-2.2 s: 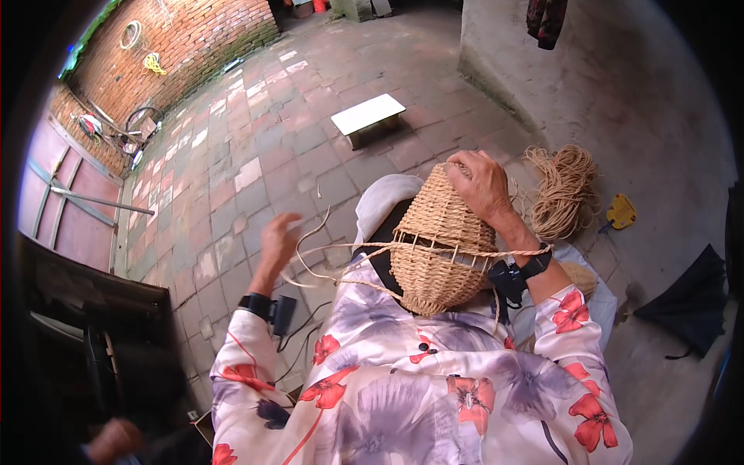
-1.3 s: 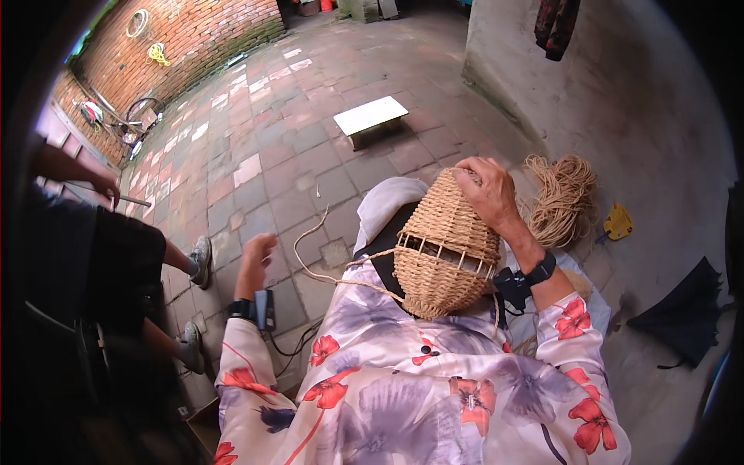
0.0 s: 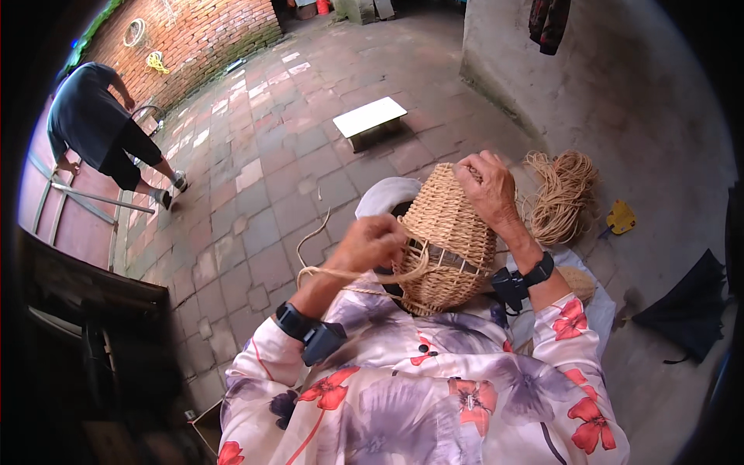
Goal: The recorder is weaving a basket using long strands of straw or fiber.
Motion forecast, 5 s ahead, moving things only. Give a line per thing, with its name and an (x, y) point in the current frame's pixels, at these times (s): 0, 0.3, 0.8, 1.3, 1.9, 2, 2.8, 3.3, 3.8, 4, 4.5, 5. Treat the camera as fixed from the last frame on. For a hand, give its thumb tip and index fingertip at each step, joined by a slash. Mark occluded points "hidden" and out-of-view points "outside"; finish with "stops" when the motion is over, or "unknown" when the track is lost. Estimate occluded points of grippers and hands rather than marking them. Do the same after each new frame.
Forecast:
woven straw basket: (445, 241) (445, 245) (446, 246) (443, 247) (437, 249) (442, 249) (441, 251) (444, 252) (442, 251) (457, 247) (473, 243) (469, 241)
long straw weaving strand: (349, 274) (385, 225) (412, 249) (431, 242) (299, 268) (310, 264) (353, 263) (396, 256) (385, 254) (390, 242) (418, 221) (417, 219)
left hand: (403, 236)/(401, 242) (374, 227)/(379, 232) (404, 243)/(399, 239) (420, 250)/(417, 230) (210, 268)/(207, 256) (237, 258)/(233, 244) (333, 253)/(328, 252) (413, 269)/(419, 253) (378, 253)/(376, 259) (394, 259)/(391, 238) (425, 247)/(431, 214) (418, 242)/(421, 226)
right hand: (458, 171)/(465, 170) (465, 176)/(471, 175) (467, 177)/(471, 176) (446, 173)/(454, 174) (442, 177)/(450, 177) (451, 178)/(457, 178) (448, 177)/(453, 177) (449, 178)/(453, 178) (454, 181)/(457, 179) (497, 187)/(496, 184) (493, 177)/(495, 177) (501, 180)/(502, 181)

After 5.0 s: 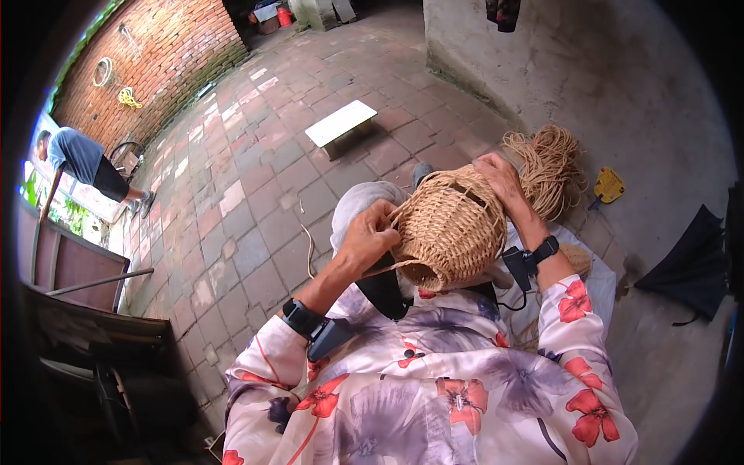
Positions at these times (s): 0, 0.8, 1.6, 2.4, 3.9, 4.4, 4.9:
woven straw basket: (451, 229) (453, 228) (452, 221) (442, 217) (431, 219) (427, 225) (428, 226)
long straw weaving strand: (395, 214) (408, 196) (395, 225) (365, 226) (369, 229) (335, 242) (358, 256)
left hand: (396, 236)/(398, 220) (402, 210)/(405, 191) (399, 226)/(391, 218) (354, 211)/(365, 217) (381, 225)/(387, 230) (285, 227)/(285, 227) (294, 216)/(296, 211)
right hand: (475, 162)/(477, 163) (470, 160)/(476, 150) (470, 159)/(475, 145) (461, 161)/(466, 145) (419, 156)/(426, 142) (426, 161)/(433, 149) (434, 163)/(437, 150)

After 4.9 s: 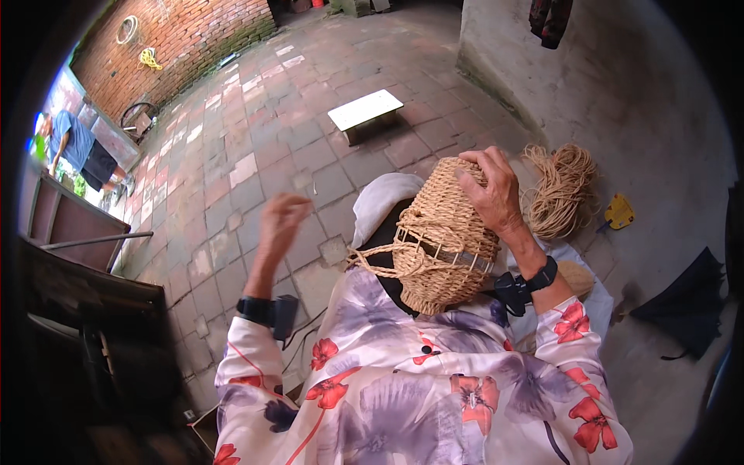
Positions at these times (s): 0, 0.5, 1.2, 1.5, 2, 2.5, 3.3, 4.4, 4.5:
long straw weaving strand: (366, 253) (368, 224) (398, 249) (416, 256) (321, 228) (386, 273) (350, 250) (368, 230) (355, 222)
left hand: (307, 206)/(309, 201) (354, 225)/(351, 226) (397, 235)/(393, 239) (415, 235)/(417, 244) (251, 225)/(254, 219) (383, 243)/(380, 242) (285, 234)/(277, 227) (323, 218)/(332, 210) (305, 211)/(312, 203)
right hand: (461, 174)/(467, 160) (462, 176)/(467, 160) (456, 179)/(464, 162) (453, 160)/(457, 153) (446, 168)/(453, 163) (450, 172)/(455, 162) (448, 173)/(453, 166) (466, 178)/(472, 168) (467, 178)/(473, 167)

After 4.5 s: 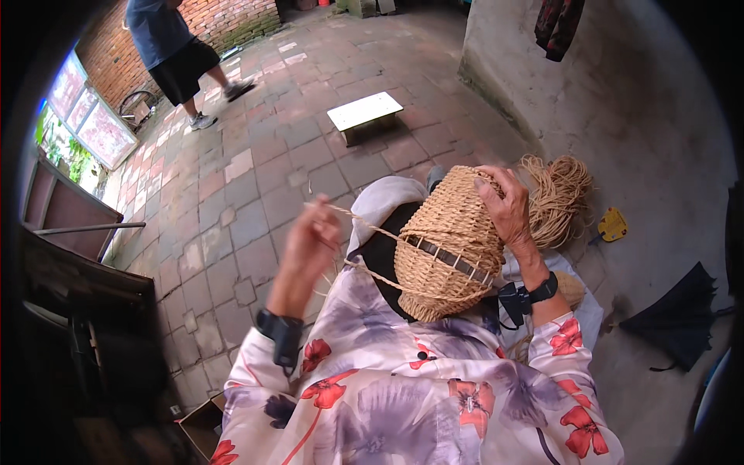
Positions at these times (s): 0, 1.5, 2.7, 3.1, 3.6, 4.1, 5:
long straw weaving strand: (360, 220) (382, 217) (424, 246) (377, 222) (393, 233) (376, 263) (345, 237)
left hand: (313, 206)/(321, 198) (403, 239)/(401, 243) (425, 244)/(425, 258) (354, 213)/(362, 216) (402, 239)/(401, 244) (405, 242)/(399, 251) (309, 225)/(304, 223)
right hand: (477, 182)/(482, 172) (478, 182)/(482, 170) (446, 170)/(454, 166) (462, 175)/(467, 168) (466, 175)/(471, 169) (460, 171)/(467, 162) (452, 175)/(457, 171)

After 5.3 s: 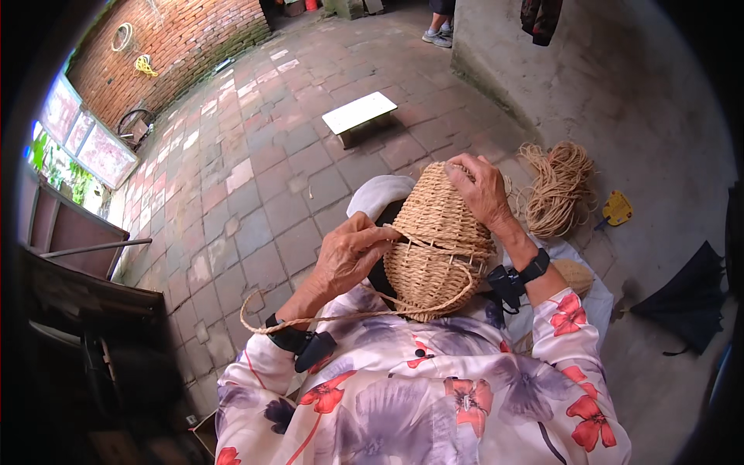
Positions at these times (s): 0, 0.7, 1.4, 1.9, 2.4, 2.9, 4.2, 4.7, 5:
long straw weaving strand: (398, 241) (384, 239) (317, 241) (389, 246) (348, 260) (372, 246) (380, 227) (380, 232) (375, 218)
left hand: (385, 248)/(390, 239) (377, 238)/(378, 232) (253, 244)/(247, 242) (375, 253)/(377, 248) (314, 240)/(311, 224) (372, 240)/(374, 246) (402, 246)/(400, 254) (425, 251)/(422, 252) (382, 236)/(379, 240)
right hand: (447, 171)/(451, 165) (449, 172)/(452, 168) (448, 171)/(450, 167) (451, 171)/(453, 168) (452, 170)/(454, 167) (454, 178)/(450, 171) (462, 182)/(470, 166) (452, 163)/(464, 155) (445, 168)/(452, 162)

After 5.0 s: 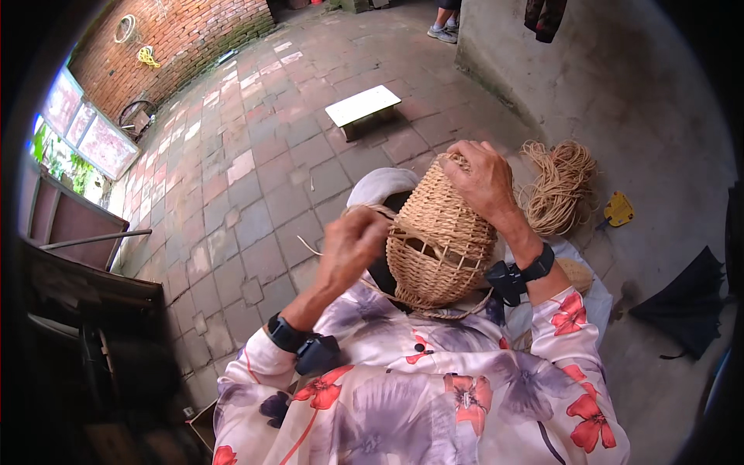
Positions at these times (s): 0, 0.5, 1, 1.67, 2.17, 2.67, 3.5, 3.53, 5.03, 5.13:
long straw weaving strand: (378, 210) (376, 225) (386, 224) (376, 241) (355, 244) (375, 231) (370, 228) (357, 224) (315, 261) (339, 261)
left hand: (384, 229)/(381, 233) (370, 229)/(373, 233) (402, 235)/(398, 239) (408, 230)/(401, 233) (381, 227)/(377, 233) (368, 238)/(374, 223) (346, 227)/(344, 222) (330, 221)/(327, 219) (232, 219)/(236, 222) (250, 213)/(256, 213)
right hand: (449, 163)/(457, 157) (456, 165)/(463, 157) (457, 167)/(463, 157) (455, 166)/(460, 157) (436, 162)/(439, 159) (442, 166)/(447, 165) (446, 167)/(449, 164) (446, 167)/(449, 164) (447, 170)/(457, 166) (460, 169)/(470, 164)

